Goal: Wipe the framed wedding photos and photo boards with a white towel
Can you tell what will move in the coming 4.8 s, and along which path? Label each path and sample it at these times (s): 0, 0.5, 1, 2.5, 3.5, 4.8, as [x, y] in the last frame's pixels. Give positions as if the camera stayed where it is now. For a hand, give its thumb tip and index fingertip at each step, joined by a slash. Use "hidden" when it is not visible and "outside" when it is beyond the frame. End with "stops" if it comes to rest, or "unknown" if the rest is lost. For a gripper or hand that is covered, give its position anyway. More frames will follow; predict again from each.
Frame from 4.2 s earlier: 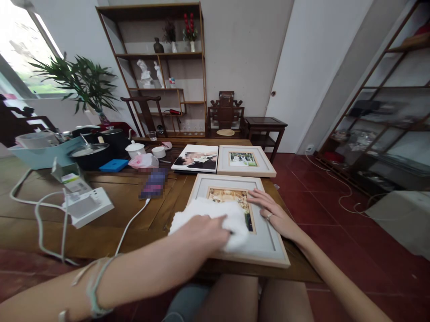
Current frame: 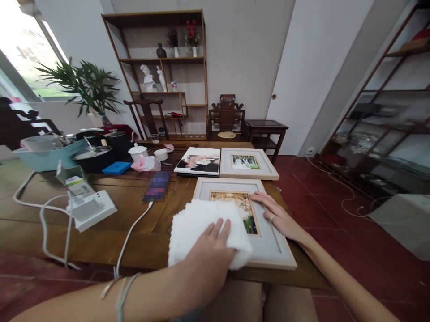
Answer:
white towel: [208, 233] [214, 189] [224, 230] [237, 200] [200, 186] [199, 186]
left hand: [224, 270]/[229, 249] [227, 207]/[228, 201] [242, 260]/[243, 247] [259, 224]/[258, 216] [199, 194]/[205, 198] [210, 201]/[210, 198]
right hand: [262, 212]/[251, 198] [262, 211]/[251, 198] [263, 212]/[251, 198] [270, 200]/[267, 182] [264, 211]/[253, 193] [264, 212]/[253, 192]

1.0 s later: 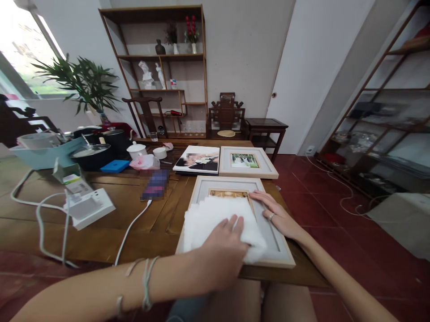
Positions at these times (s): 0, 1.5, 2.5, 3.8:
white towel: [222, 228] [236, 199] [199, 184] [198, 184]
left hand: [241, 259]/[242, 246] [258, 223]/[257, 215] [198, 193]/[204, 197] [209, 199]/[209, 196]
right hand: [262, 211]/[250, 196] [269, 199]/[266, 181] [263, 210]/[253, 191] [263, 211]/[253, 191]

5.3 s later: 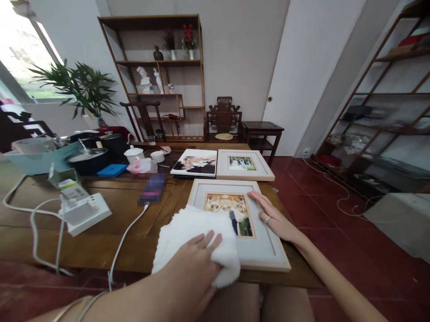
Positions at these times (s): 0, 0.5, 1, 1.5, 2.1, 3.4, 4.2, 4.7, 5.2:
white towel: [197, 244] [206, 187] [221, 246] [223, 198] [227, 205] [192, 199] [187, 237] [192, 189] [199, 241]
left hand: [217, 283]/[218, 264] [226, 203]/[223, 197] [244, 278]/[239, 264] [243, 219]/[241, 214] [253, 226]/[249, 217] [194, 214]/[205, 213] [199, 267]/[203, 256] [204, 203]/[207, 197] [216, 272]/[222, 258]
right hand: [260, 213]/[249, 194] [259, 213]/[249, 194] [259, 213]/[250, 194] [260, 213]/[254, 190] [259, 205]/[263, 184] [260, 211]/[245, 200] stops

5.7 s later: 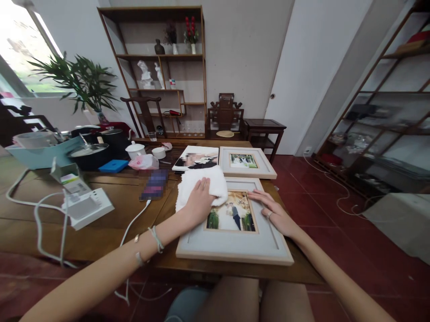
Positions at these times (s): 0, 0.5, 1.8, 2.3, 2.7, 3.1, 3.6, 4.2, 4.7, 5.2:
white towel: [202, 187] [198, 240] [210, 195] [225, 230] [225, 205] [234, 191] [226, 237] [193, 189] [193, 186] [185, 223]
left hand: [208, 203]/[213, 195] [204, 276]/[218, 249] [228, 216]/[229, 209] [243, 262]/[244, 248] [245, 229]/[244, 220] [254, 212]/[250, 206] [245, 262]/[246, 252] [190, 204]/[199, 203] [206, 202]/[203, 201] [201, 249]/[198, 245]
right hand: [259, 208]/[248, 197] [261, 209]/[248, 196] [261, 209]/[249, 193] [260, 209]/[250, 194] [263, 211]/[251, 191] [262, 209]/[260, 184] [261, 209]/[250, 193] [259, 210]/[246, 203] [259, 210]/[247, 199] [261, 209]/[249, 196]

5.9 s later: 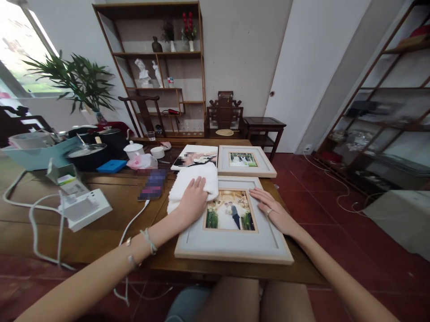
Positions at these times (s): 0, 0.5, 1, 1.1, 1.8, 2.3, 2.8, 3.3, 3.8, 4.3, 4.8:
white towel: [193, 184] [190, 225] [195, 200] [195, 226] [203, 199] [208, 197] [216, 233] [219, 194] [227, 246] [230, 187] [233, 228]
left hand: [205, 200]/[205, 197] [206, 248]/[206, 240] [210, 225]/[209, 217] [213, 254]/[214, 237] [221, 217]/[222, 212] [229, 212]/[228, 206] [239, 264]/[237, 252] [239, 211]/[238, 203] [248, 266]/[238, 265] [250, 205]/[249, 198] [253, 259]/[250, 252]
right hand: [259, 205]/[248, 193] [259, 207]/[248, 193] [260, 208]/[248, 193] [261, 208]/[248, 193] [260, 208]/[248, 194] [260, 208]/[249, 194] [261, 209]/[248, 194] [260, 209]/[249, 194] [261, 209]/[250, 193] [259, 202]/[256, 184] [261, 202]/[255, 185]

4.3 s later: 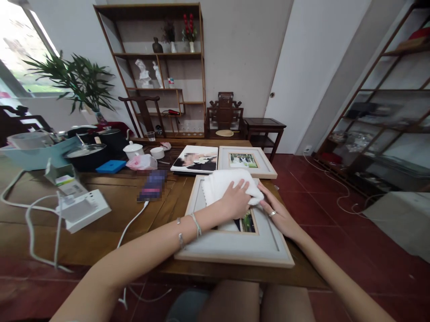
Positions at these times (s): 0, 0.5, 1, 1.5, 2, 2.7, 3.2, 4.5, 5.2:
white towel: [230, 188] [234, 230] [201, 165] [179, 160] [194, 185] [194, 201] [194, 218] [204, 200] [217, 236]
left hand: [250, 207]/[250, 199] [254, 262]/[251, 255] [192, 184]/[202, 182] [181, 178]/[196, 169] [205, 199]/[206, 198] [210, 216]/[210, 213] [211, 242]/[211, 234] [222, 217]/[222, 210] [239, 268]/[237, 252]
right hand: [260, 203]/[256, 185] [261, 204]/[255, 186] [258, 208]/[247, 199] stops

